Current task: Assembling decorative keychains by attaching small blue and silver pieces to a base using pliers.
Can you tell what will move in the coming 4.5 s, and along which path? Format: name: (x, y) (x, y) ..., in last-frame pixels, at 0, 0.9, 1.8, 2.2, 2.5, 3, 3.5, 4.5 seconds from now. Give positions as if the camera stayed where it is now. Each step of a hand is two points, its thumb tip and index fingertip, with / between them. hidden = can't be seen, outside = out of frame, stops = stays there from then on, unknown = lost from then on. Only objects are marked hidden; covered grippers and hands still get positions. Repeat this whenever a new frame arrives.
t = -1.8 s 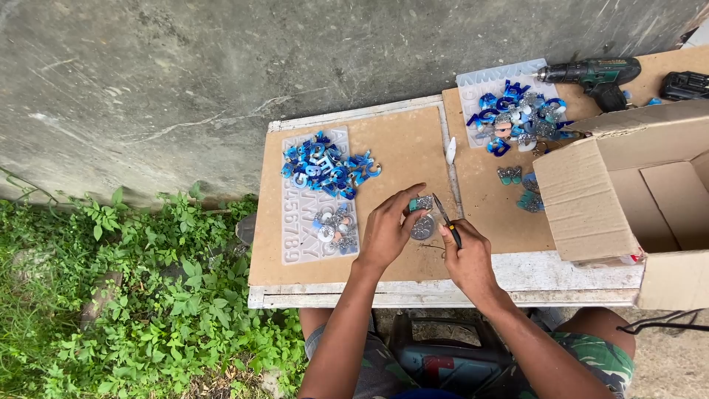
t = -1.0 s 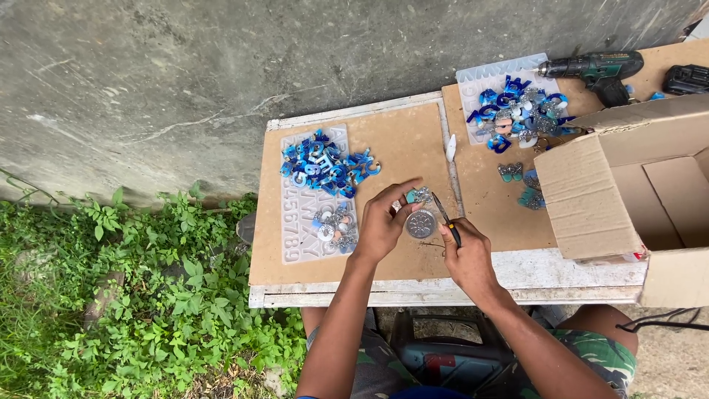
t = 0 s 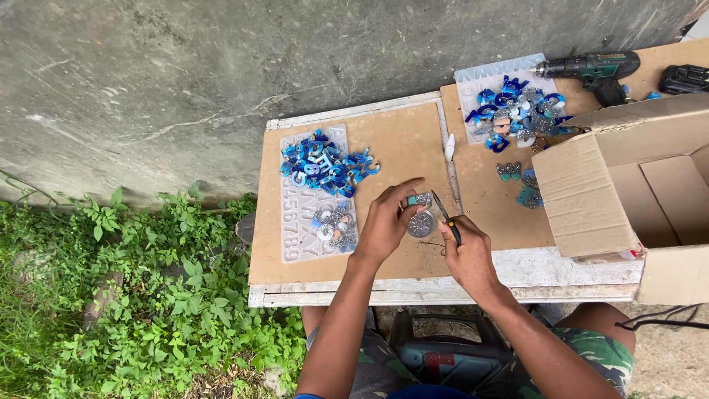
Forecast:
teal and silver glitter resin letter: (420, 199) (415, 194) (420, 195) (422, 196) (421, 202) (419, 199) (416, 200) (386, 227)
left hand: (423, 207)/(422, 179) (418, 202)/(411, 175) (414, 202)/(427, 193) (411, 195)/(404, 178) (417, 198)/(411, 186) (414, 205)/(418, 199) (421, 207)/(418, 194) (391, 229)/(384, 218)
right hand: (442, 223)/(442, 236) (439, 221)/(441, 237) (438, 222)/(440, 236) (442, 223)/(442, 235) (440, 225)/(442, 235) (437, 225)/(440, 240) (440, 222)/(442, 237) (450, 223)/(469, 219)

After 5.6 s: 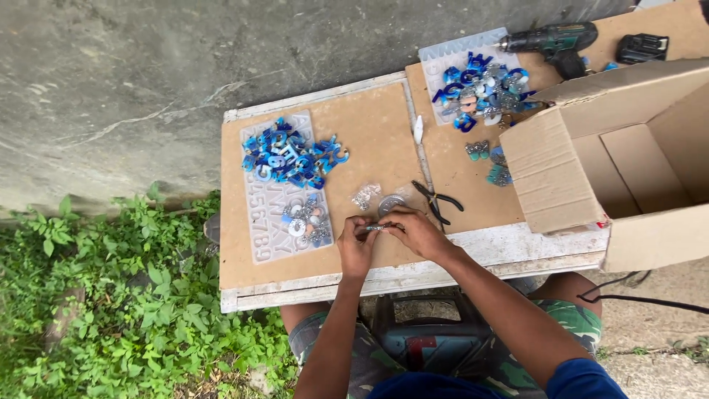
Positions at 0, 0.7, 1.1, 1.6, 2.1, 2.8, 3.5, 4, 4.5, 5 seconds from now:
black-handled needle-nose pliers: (434, 201) (434, 201) (434, 201) (435, 195) (449, 187) (441, 195) stops
teal and silver glitter resin letter: (373, 227) (496, 156) hidden hidden hidden hidden hidden hidden hidden hidden
light blue and silver glitter resin letter: hidden hidden hidden hidden hidden hidden hidden (330, 195) (360, 203) (362, 199)
left hand: (380, 228)/(364, 222) (369, 221)/(366, 219) (369, 223)/(367, 219) (369, 224)/(366, 220) (369, 224)/(367, 221) (367, 223)/(368, 222) (313, 209)/(294, 198) (330, 199)/(330, 190) (364, 200)/(368, 195) (358, 200)/(360, 190)
right hand: (384, 230)/(380, 223) (490, 167)/(490, 164) (445, 190)/(448, 183) (435, 206)/(446, 204) (450, 191)/(455, 195) (437, 207)/(459, 194) (439, 202)/(448, 174) (440, 201)/(451, 176) stops

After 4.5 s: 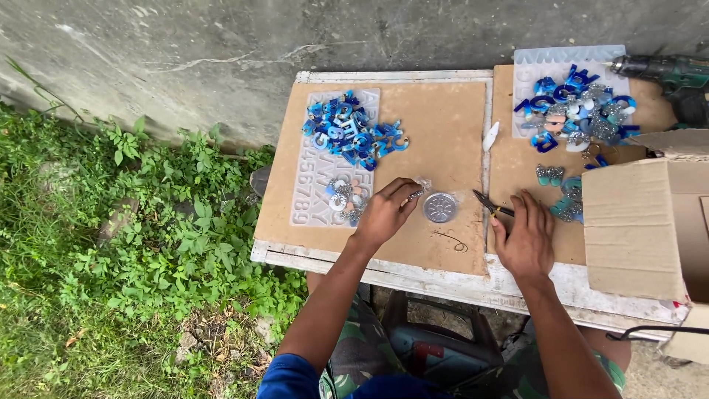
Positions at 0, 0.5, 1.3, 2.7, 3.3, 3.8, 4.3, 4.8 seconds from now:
small clear plastic bag of metal findings: (423, 185) (423, 185) (423, 185) hidden (405, 188) (405, 187) (410, 186) (411, 187)
left hand: (415, 196)/(421, 192) (409, 193)/(413, 184) (406, 209)/(409, 188) (406, 210)/(406, 204) (402, 208)/(403, 193) stops
right hand: (491, 219)/(513, 198) (491, 218)/(514, 199) (499, 220)/(518, 206) (412, 194)/(410, 198) (411, 196)/(406, 190) (411, 194)/(413, 198) (418, 189)/(416, 192) (419, 184)/(421, 183)

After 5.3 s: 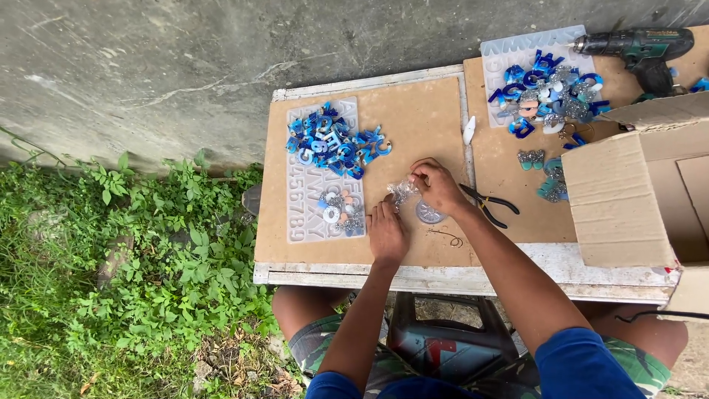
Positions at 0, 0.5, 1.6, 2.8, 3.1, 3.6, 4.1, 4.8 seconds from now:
light blue and silver glitter resin letter: (394, 203) (387, 210) (406, 201) (413, 218) (410, 217) (418, 214) (417, 213) (413, 204)
left hand: (396, 214)/(391, 195) (398, 195)/(401, 208) (415, 183)/(419, 189) (406, 208)/(408, 207) (406, 202)/(411, 195) (413, 207)/(422, 194) (412, 204)/(421, 192) (408, 197)/(412, 190)
right hand: (411, 178)/(412, 179) (421, 177)/(424, 180) (424, 184)/(419, 188) (434, 214)/(435, 211) (433, 214)/(436, 212) (434, 213)/(436, 210) (435, 214)/(437, 209) (441, 193)/(439, 197)

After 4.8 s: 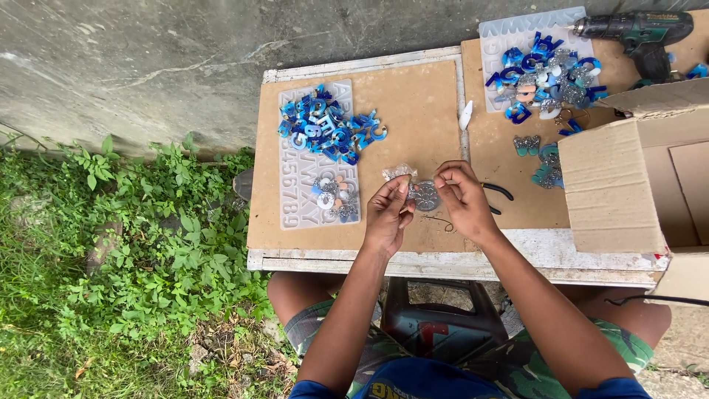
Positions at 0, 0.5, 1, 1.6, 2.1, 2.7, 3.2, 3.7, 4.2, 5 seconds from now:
black-handled needle-nose pliers: (489, 191) (489, 191) (489, 191) (489, 191) (489, 191) (489, 191) (489, 191) (477, 187) (478, 187) (507, 172)
light blue and silver glitter resin letter: (410, 191) (422, 189) (423, 189) (424, 190) (425, 190) (413, 195) (411, 194) (407, 188) hidden hidden
left hand: (405, 184)/(409, 177) (416, 181)/(424, 172) (417, 182)/(424, 173) (418, 182)/(422, 178) (420, 182)/(423, 178) (420, 186)/(425, 184) (418, 184)/(423, 180) (418, 184)/(417, 172) (421, 184)/(428, 179) (416, 180)/(426, 179)
right hand: (438, 180)/(437, 185) (430, 188)/(427, 196) (428, 186)/(426, 195) (434, 184)/(432, 197) (441, 184)/(436, 195) (433, 186)/(428, 197) (427, 183)/(422, 193) (465, 190)/(484, 187) (479, 203)/(494, 194) (503, 172)/(481, 167)

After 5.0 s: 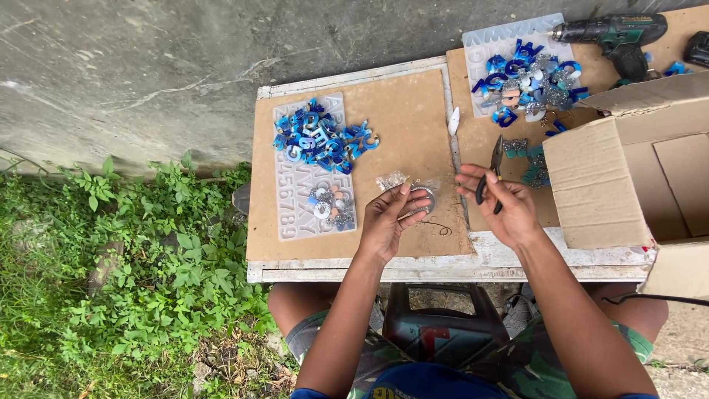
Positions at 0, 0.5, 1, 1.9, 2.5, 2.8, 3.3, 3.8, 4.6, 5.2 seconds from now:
black-handled needle-nose pliers: (493, 175) (440, 206) (450, 205) (436, 214) stops
left hand: (406, 186)/(416, 185) (407, 186)/(412, 183) (404, 187)/(409, 186) (413, 190)/(419, 190) (418, 197)/(413, 176) (413, 194)/(411, 173) (415, 201)/(420, 191) (418, 194)/(413, 173) (418, 197)/(423, 187) (404, 186)/(405, 171)
right hand: (489, 175)/(469, 171) (431, 217)/(425, 225) (443, 217)/(430, 222) (436, 222)/(430, 227) (444, 218)/(441, 238) (447, 218)/(444, 239) (446, 222)/(450, 248) (448, 218)/(449, 244) (445, 223)/(446, 247) (443, 219)/(442, 244)

